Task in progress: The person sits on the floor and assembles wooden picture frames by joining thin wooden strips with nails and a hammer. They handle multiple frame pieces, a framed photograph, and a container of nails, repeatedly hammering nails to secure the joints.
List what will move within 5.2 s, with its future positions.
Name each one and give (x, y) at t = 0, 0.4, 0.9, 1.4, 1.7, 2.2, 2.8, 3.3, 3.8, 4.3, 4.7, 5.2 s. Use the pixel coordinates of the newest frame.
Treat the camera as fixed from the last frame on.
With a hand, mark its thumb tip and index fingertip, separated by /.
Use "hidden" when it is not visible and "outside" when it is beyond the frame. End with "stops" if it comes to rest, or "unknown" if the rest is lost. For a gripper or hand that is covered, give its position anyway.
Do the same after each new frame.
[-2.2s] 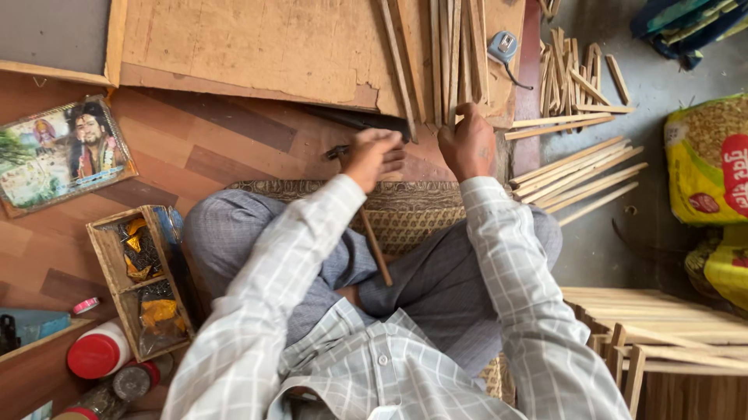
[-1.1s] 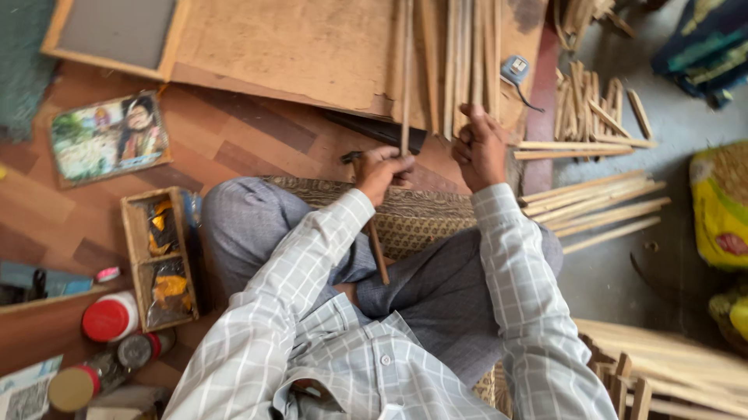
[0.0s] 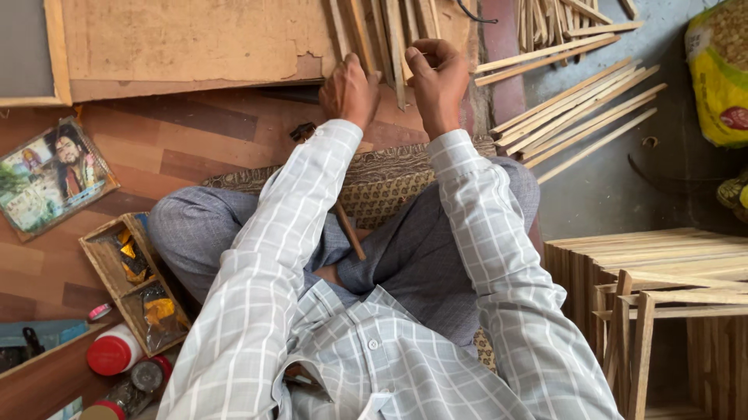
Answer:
small hammer with wooden handle: (340, 210) (340, 210) (340, 210) (340, 210) (340, 210) (340, 210) (340, 210) (340, 210) (340, 210) (340, 210) (340, 210) (331, 184)
long orange-brown wooden strip: (356, 23) (347, 38) (341, 43) (257, 50) (261, 53) (241, 76) (43, 149) outside outside outside outside outside
short wooden strip: (547, 60) (547, 60) (547, 60) (547, 60) (502, 74) (441, 108) outside outside (1, 222) (0, 214) (1, 210) outside
long pale wooden strip: (395, 41) (406, 56) outside stops
left hand: (379, 74)/(359, 71) (354, 61)/(358, 62) (348, 77)/(359, 71) (296, 138)/(300, 137) (307, 142)/(310, 138) (318, 146)/(319, 133) (273, 153)/(254, 134) (217, 124)/(204, 93) (152, 110)/(139, 70) (118, 107)/(110, 67) (111, 103)/(102, 71) (119, 60)/(113, 54)
right hand: (413, 50)/(416, 47) (410, 46)/(410, 42) (411, 47)/(409, 44) (556, 86)/(552, 93) (486, 102)/(497, 77) (526, 80)/(517, 75) (398, 137)/(391, 114) (254, 114)/(235, 96) (186, 108)/(155, 85) (157, 105)/(152, 97) (147, 103)/(147, 88) (345, 205)/(345, 174)

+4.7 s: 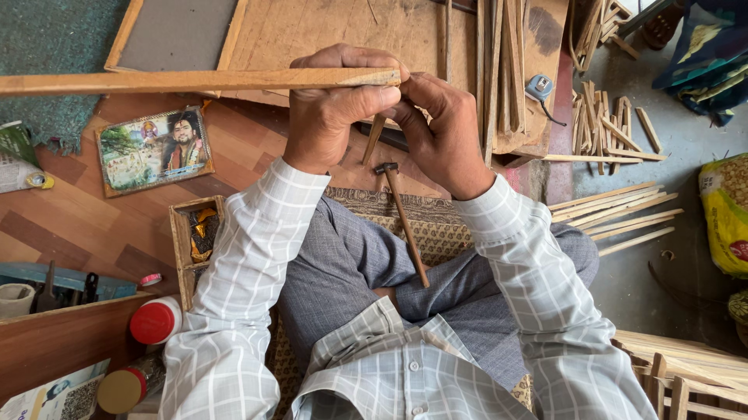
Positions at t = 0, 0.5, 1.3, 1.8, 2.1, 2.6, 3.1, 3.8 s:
small hammer with wooden handle: (404, 223) (403, 218) (563, 47) (576, 47) (620, 47) (486, 60) (499, 65) (422, 236)
long orange-brown wooden strip: (175, 82) (180, 83) (166, 54) (169, 51) (162, 54) (159, 51) (169, 46) hidden
short wooden strip: (375, 133) (346, 124) (323, 119) (324, 118) (322, 117) (320, 114) (335, 113) (361, 106)
left hand: (385, 94)/(387, 73) (398, 70)/(391, 66) (400, 31)/(392, 24) (400, 31)/(394, 23) (397, 28)/(395, 25) (393, 33)/(386, 31) (387, 35)/(382, 33) (347, 52)/(364, 59)
right hand: (381, 103)/(385, 94) (407, 241)/(412, 215) (585, 172)/(588, 149) (598, 151)/(600, 122) (612, 137)/(609, 109) (565, 155)/(561, 143) (559, 163)/(551, 151) (454, 190)/(476, 167)

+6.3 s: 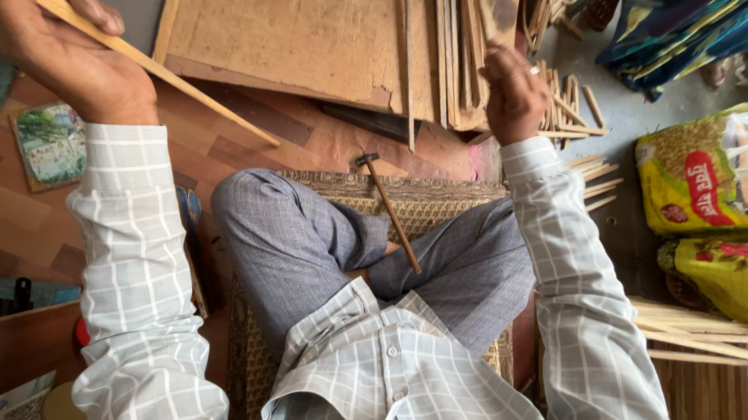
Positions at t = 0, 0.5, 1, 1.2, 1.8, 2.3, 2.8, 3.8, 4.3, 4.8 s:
long orange-brown wooden strip: hidden hidden hidden outside outside (204, 5) outside outside outside (153, 19)
short wooden strip: (164, 75) (177, 75) (192, 76) (175, 70) (107, 75) (81, 76) (76, 72) (70, 78) (40, 46) (36, 76)
L-shaped wooden frame piece: (408, 52) (408, 52) (449, 25) outside (235, 97) (274, 138) (274, 134) (272, 133) (271, 134) (259, 135)
right hand: (489, 57)/(488, 47) (407, 165)/(422, 134) (462, 59)/(459, 42) outside outside (427, 34)/(427, 21) (425, 29)/outside (432, 31)/(429, 0) (430, 28)/(427, 8) (427, 50)/(426, 26)

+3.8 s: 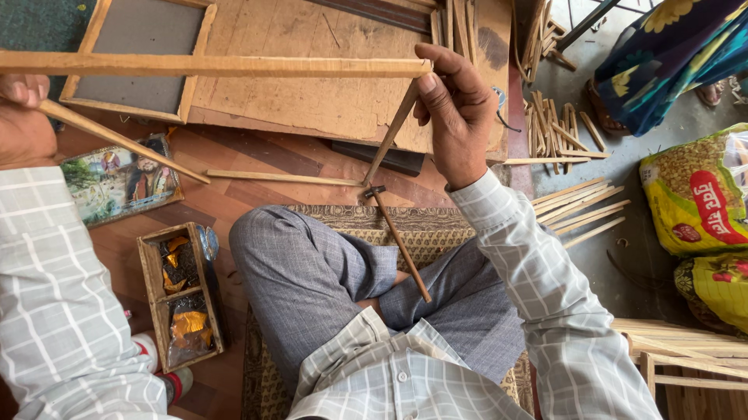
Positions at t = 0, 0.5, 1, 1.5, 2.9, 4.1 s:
small hammer with wooden handle: (401, 244) (401, 244) (401, 244) (401, 244) (395, 240) (581, 82)
long orange-brown wooden strip: (199, 65) (190, 58) (182, 87) (194, 76) (215, 61) (206, 45)
short wooden strip: (105, 134) (89, 116) (85, 141) (102, 125) (120, 117) (94, 119)
L-shaped wooden frame piece: (284, 177) (284, 178) (273, 179) (259, 174) (252, 171) (238, 177)
left hand: outside/(12, 87) outside/(24, 68) (409, 90)/(410, 68) (412, 96)/(414, 82) (417, 95)/(412, 83) (418, 71)/(412, 62)
right hand: (424, 80)/(420, 54) (422, 78)/(419, 61) (422, 96)/(420, 76) (398, 117)/(395, 114) (393, 233)/(401, 220) (591, 142)/(592, 113)

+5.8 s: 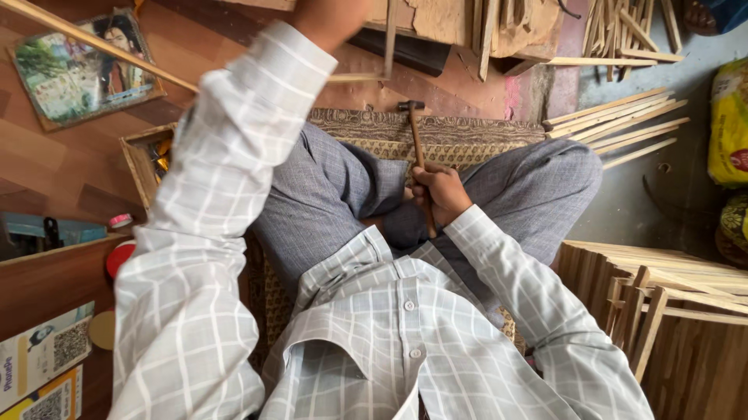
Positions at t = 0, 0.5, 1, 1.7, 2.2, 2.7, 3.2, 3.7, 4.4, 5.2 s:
small hammer with wooden handle: (421, 163) (415, 157) (415, 157) (415, 157) (415, 157) (415, 157) (420, 139) outside outside outside
short wooden strip: hidden hidden hidden (213, 88) (184, 91) (181, 89) (150, 95) (159, 97) (161, 100) (185, 102)
L-shaped wooden frame piece: hidden (587, 42) (493, 51) outside outside outside outside outside outside outside
right hand: (415, 167)/(410, 169) (453, 90)/(469, 59) (616, 39)/(615, 13) (396, 7)/outside (367, 2)/outside (362, 3)/outside (412, 154)/(416, 146) (606, 71)/(613, 27) (684, 62)/(679, 28) (538, 108)/(525, 89)

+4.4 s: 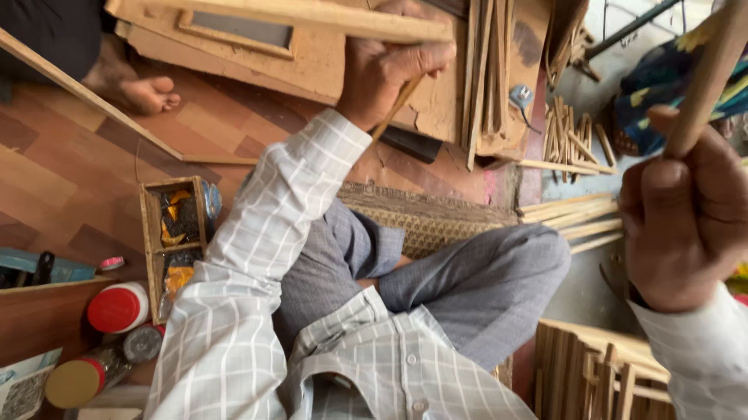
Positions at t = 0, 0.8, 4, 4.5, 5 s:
small hammer with wooden handle: (713, 70) (514, 119) (421, 232) stops
long orange-brown wooden strip: (76, 90) (99, 93) hidden hidden hidden
short wooden strip: (234, 160) (249, 163) hidden hidden hidden
L-shaped wooden frame piece: (286, 10) (325, 8) (359, 83) (443, 141) (434, 146)
left hand: (444, 48)/(442, 36) (441, 52)/(438, 44) (443, 114)/(451, 104) (332, 161)/(329, 143) (176, 206)/(174, 205)
right hand: (628, 177)/(622, 155) (523, 199)/(511, 184) (423, 150)/(441, 119) (500, 124)/(495, 101) (479, 109)/(481, 99)

